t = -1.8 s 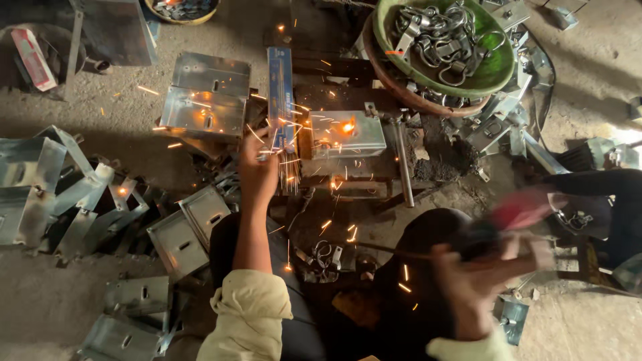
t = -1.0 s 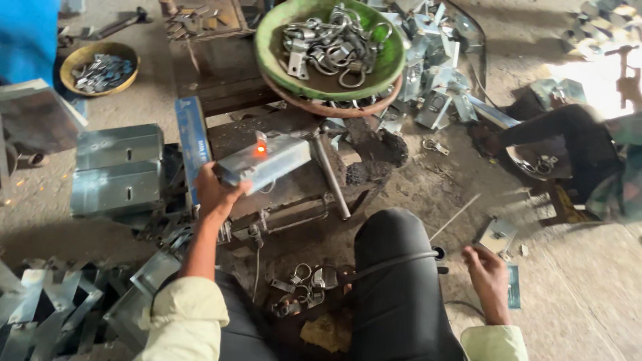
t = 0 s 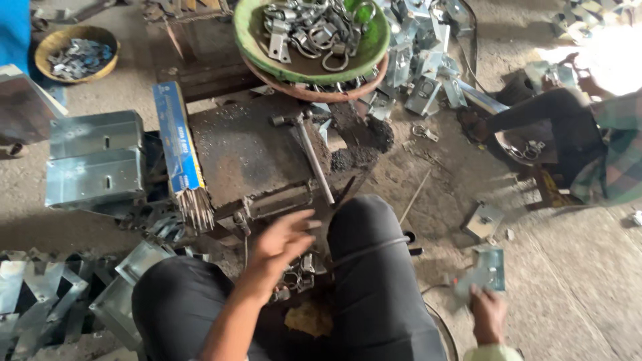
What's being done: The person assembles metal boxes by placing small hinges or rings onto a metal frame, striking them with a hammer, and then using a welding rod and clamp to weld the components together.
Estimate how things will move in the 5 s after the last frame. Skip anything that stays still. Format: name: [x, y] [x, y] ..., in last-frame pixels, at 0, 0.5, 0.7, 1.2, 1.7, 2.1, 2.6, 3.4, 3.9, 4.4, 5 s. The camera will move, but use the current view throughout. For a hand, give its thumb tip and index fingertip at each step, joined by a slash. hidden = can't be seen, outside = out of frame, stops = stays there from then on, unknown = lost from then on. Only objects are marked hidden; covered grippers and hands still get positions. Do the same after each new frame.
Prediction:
galvanized metal box with ring: [471, 284] [520, 129] outside hidden hidden hidden hidden hidden hidden hidden hidden
galvanized slotted metal box: outside outside outside outside outside outside [20, 328] [251, 187] [260, 191] [259, 184] [247, 198]
metal ring with hinge tab: [280, 39] [280, 39] [280, 39] [280, 39] [280, 39] [280, 39] [280, 39] [280, 39] [280, 39] [276, 43] [276, 81]
left hand: [302, 243]/[310, 217] [288, 262]/[289, 248] [261, 258]/[260, 244] outside outside outside outside [280, 230]/[287, 214] [287, 236]/[298, 222] [280, 206]/[275, 196] [264, 204]/[255, 184]
right hand: [471, 279]/[474, 285] [547, 173]/[546, 169] [510, 109]/[501, 91] [283, 250]/[277, 240] [309, 253]/[307, 241] [308, 254]/[302, 243] [297, 263]/[290, 249] [298, 267]/[294, 253] [313, 100]/[312, 98] [265, 49]/[267, 37] [297, 80]/[286, 72]

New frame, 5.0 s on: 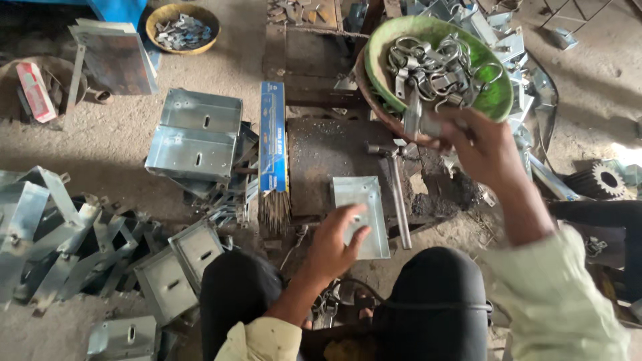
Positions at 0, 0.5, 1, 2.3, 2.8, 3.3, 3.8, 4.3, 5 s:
galvanized slotted metal box: [361, 216] [361, 216] [363, 220] [349, 212] [349, 214] [348, 215] [346, 213] [356, 187] [334, 166]
metal ring with hinge tab: [423, 120] [346, 194] [351, 217] [354, 222] [354, 224] [350, 222] [345, 221] hidden hidden
metal-handled hammer: [398, 196] [398, 196] [398, 196] [415, 195] [467, 337] [383, 238] [373, 229] [409, 231] [381, 210]
left hand: [368, 229]/[362, 206] [331, 208]/[329, 209] [354, 235]/[355, 226] [355, 251]/[358, 243] [358, 256]/[358, 243] [359, 261]/[357, 240] [355, 259]/[354, 243] [358, 171]/[345, 179] [340, 123]/[326, 141]
right hand: [449, 126]/[439, 116] [362, 206]/[368, 198] [365, 217]/[361, 208] [410, 245]/[421, 236] [468, 328]/[442, 323] [387, 266]/[388, 274] [385, 254]/[384, 254] [402, 256]/[414, 230] [382, 238]/[386, 209]

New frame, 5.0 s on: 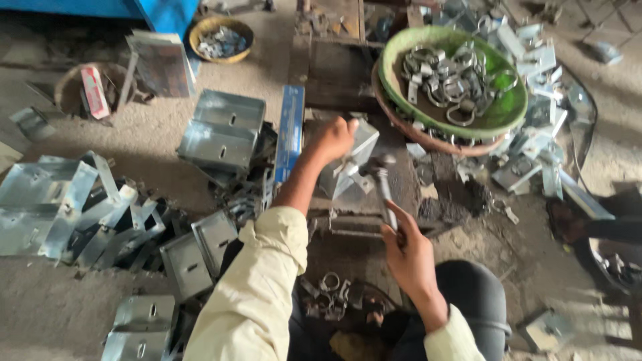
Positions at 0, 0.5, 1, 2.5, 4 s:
galvanized slotted metal box: [349, 158] [347, 158] [340, 143] [350, 172] [350, 171]
metal-handled hammer: [388, 199] [405, 191] [411, 191] stops
red and black welding clamp with rod: hidden hidden hidden [510, 264] [460, 284]
left hand: [358, 119]/[345, 137] [355, 118]/[343, 135] [317, 129]/[328, 147] [350, 158]/[351, 155] [349, 157]/[352, 152]
right hand: [388, 225]/[394, 199] [401, 210]/[405, 187] [478, 231]/[475, 224] [475, 278]/[534, 263] [420, 299]/[480, 287]

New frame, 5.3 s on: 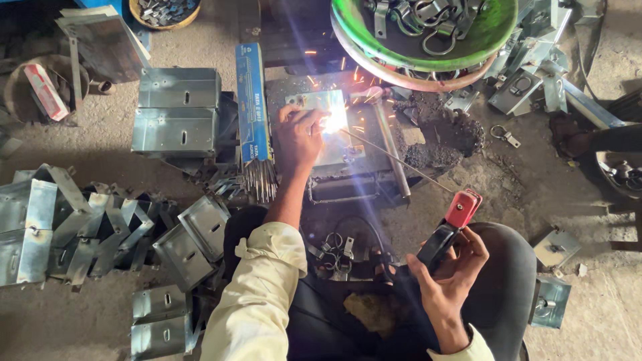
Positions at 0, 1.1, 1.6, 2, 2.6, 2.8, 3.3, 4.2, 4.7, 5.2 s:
galvanized slotted metal box: [323, 130] [328, 126] [334, 128] [286, 123] [332, 164] [325, 168] [322, 151] [323, 125] stops
metal ring with hinge tab: hidden hidden hidden hidden [324, 182] [321, 159] [348, 129] hidden hidden hidden
red and black welding clamp with rod: [448, 229] [512, 288] [501, 273] hidden hidden hidden hidden [565, 193] [416, 187] [435, 180]
left hand: [316, 122]/[322, 114] [329, 130]/[306, 113] [366, 156]/[308, 150] [268, 138]/[260, 152] [277, 208]/[333, 184] [275, 214]/[337, 195] [299, 188]/[311, 168] [287, 160]/[271, 118] [284, 173]/[261, 144] [296, 164]/[280, 160]
right hand: [409, 257]/[465, 229] [505, 287]/[494, 280] [506, 276]/[504, 268] [492, 279]/[489, 267] [306, 257]/[315, 216] [351, 193]/[352, 184] [514, 217]/[524, 227] [595, 201]/[570, 182] [396, 216]/[433, 186] [407, 214]/[447, 184]

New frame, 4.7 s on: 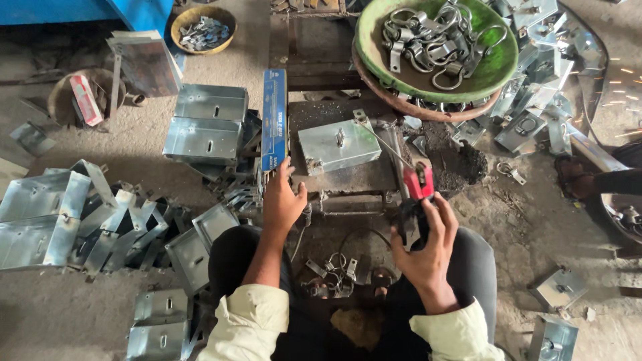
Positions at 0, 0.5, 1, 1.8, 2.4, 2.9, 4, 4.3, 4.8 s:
red and black welding clamp with rod: [416, 201] [436, 195] [462, 214] [454, 214] [453, 212] [458, 210] [507, 215] [465, 221] [288, 248]
left hand: [301, 183]/[285, 156] [312, 177]/[299, 172] [303, 168]/[304, 175] [273, 160]/[269, 168] [272, 160]/[267, 166] [273, 161]/[268, 167] [262, 161]/[259, 169] [256, 160]/[257, 167] [223, 162]/[226, 162]
right hand: [398, 226]/[430, 199] [407, 226]/[443, 199] [421, 241]/[474, 213] [416, 243]/[463, 212] [416, 242]/[463, 212] [427, 242]/[466, 210] [485, 230]/[501, 212] [415, 267]/[478, 223] [304, 289]/[304, 242]

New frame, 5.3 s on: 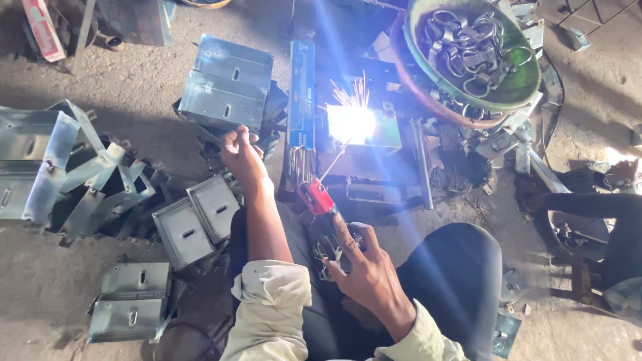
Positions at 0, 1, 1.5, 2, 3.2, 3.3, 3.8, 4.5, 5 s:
galvanized slotted metal box: [363, 131] [363, 131] [363, 131] [363, 131] [358, 123] [373, 125] [569, 254] [589, 239] hidden
red and black welding clamp with rod: [324, 213] [318, 194] [315, 191] [315, 191] [524, 301] [524, 301] [524, 301] [524, 301] hidden
left hand: [242, 128]/[245, 131] [229, 135]/[236, 135] [228, 132]/[234, 134] [230, 134]/[236, 135] [341, 138]/[305, 110] [348, 141]/[318, 129] [528, 287]/[517, 267] [356, 217]/[359, 198] [177, 243]/[163, 240]
right hand: [328, 264]/[337, 214] [319, 257]/[331, 193] [318, 254]/[330, 189] [319, 253]/[331, 189] [512, 299]/[510, 296] [512, 287]/[512, 278] [526, 286]/[530, 282] [607, 279]/[613, 270] [396, 228]/[386, 211]

